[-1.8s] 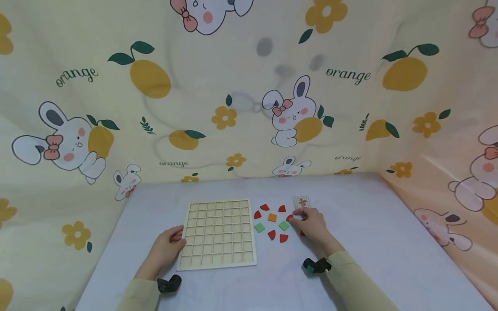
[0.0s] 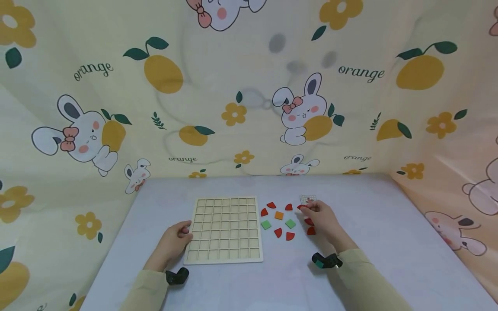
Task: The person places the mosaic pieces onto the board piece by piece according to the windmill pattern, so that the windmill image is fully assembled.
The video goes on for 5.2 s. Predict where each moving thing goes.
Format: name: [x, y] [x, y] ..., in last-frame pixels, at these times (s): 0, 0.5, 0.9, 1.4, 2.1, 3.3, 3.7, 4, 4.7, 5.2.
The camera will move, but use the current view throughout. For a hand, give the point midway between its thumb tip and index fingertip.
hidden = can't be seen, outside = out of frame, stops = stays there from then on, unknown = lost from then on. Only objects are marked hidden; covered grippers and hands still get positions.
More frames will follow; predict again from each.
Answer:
red quarter-circle mosaic piece: [301, 207] [256, 209] [233, 208] [226, 210] stops
right hand: [307, 207] [262, 208] [239, 206] [233, 206] [234, 209] [292, 233] stops

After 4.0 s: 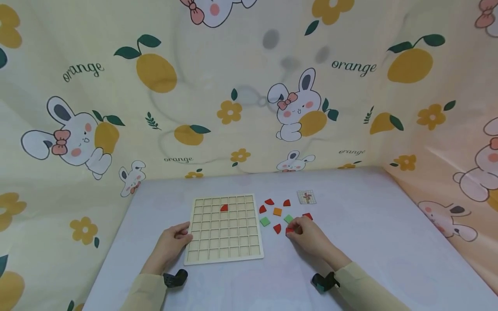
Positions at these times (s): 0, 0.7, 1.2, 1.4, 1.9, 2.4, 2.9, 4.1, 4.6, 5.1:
red quarter-circle mosaic piece: [289, 231] [289, 230] [285, 230] [280, 227] [250, 217] [224, 211] stops
right hand: [292, 233] [292, 233] [291, 230] [287, 225] [258, 217] [232, 211] [231, 212] [229, 215] [231, 214] [263, 218]

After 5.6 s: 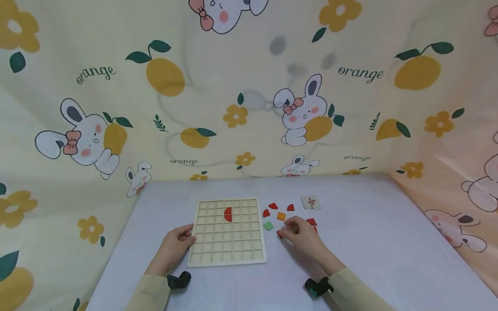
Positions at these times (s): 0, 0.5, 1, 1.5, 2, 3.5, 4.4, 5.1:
red quarter-circle mosaic piece: [280, 233] [280, 232] [280, 231] [282, 232] [284, 233] [229, 223] [233, 220] [244, 216]
right hand: [286, 228] [285, 231] [284, 231] [285, 233] [285, 235] [236, 223] [240, 219] [247, 213]

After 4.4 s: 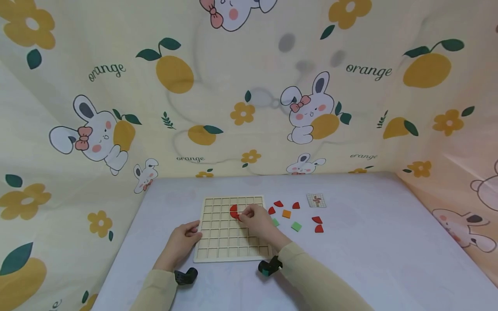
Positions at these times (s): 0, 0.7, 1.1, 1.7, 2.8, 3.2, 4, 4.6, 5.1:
red quarter-circle mosaic piece: [239, 217] [250, 214] [244, 214] stops
right hand: [246, 217] [253, 210] [248, 210] [246, 212] [273, 209] [293, 211] [319, 210] [319, 215] [321, 219]

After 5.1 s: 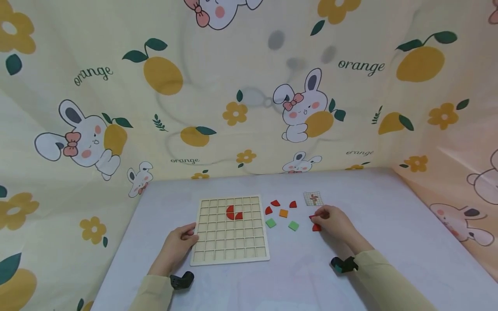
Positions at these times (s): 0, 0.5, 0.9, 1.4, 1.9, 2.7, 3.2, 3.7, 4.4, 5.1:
red quarter-circle mosaic piece: [312, 217] [312, 217] [313, 216] [314, 210] [284, 207] [249, 209] [249, 211] [247, 213] [243, 215] [247, 216]
right hand: [318, 218] [317, 217] [317, 219] [317, 211] [288, 207] [251, 210] [249, 215] [250, 218] [243, 216] [273, 208]

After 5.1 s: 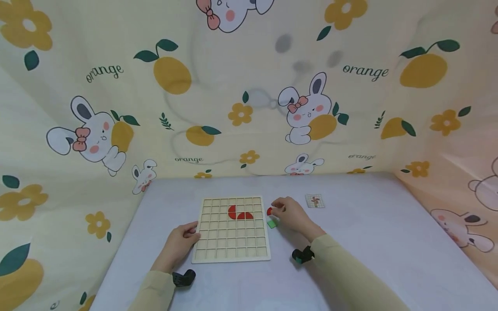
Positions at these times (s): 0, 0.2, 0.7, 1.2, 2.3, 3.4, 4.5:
red quarter-circle mosaic piece: [269, 211] [270, 211] [270, 210] [270, 209] [260, 207] [223, 222] [223, 225]
right hand: [275, 209] [276, 209] [272, 210] [272, 210] [263, 207] [225, 223] [257, 214]

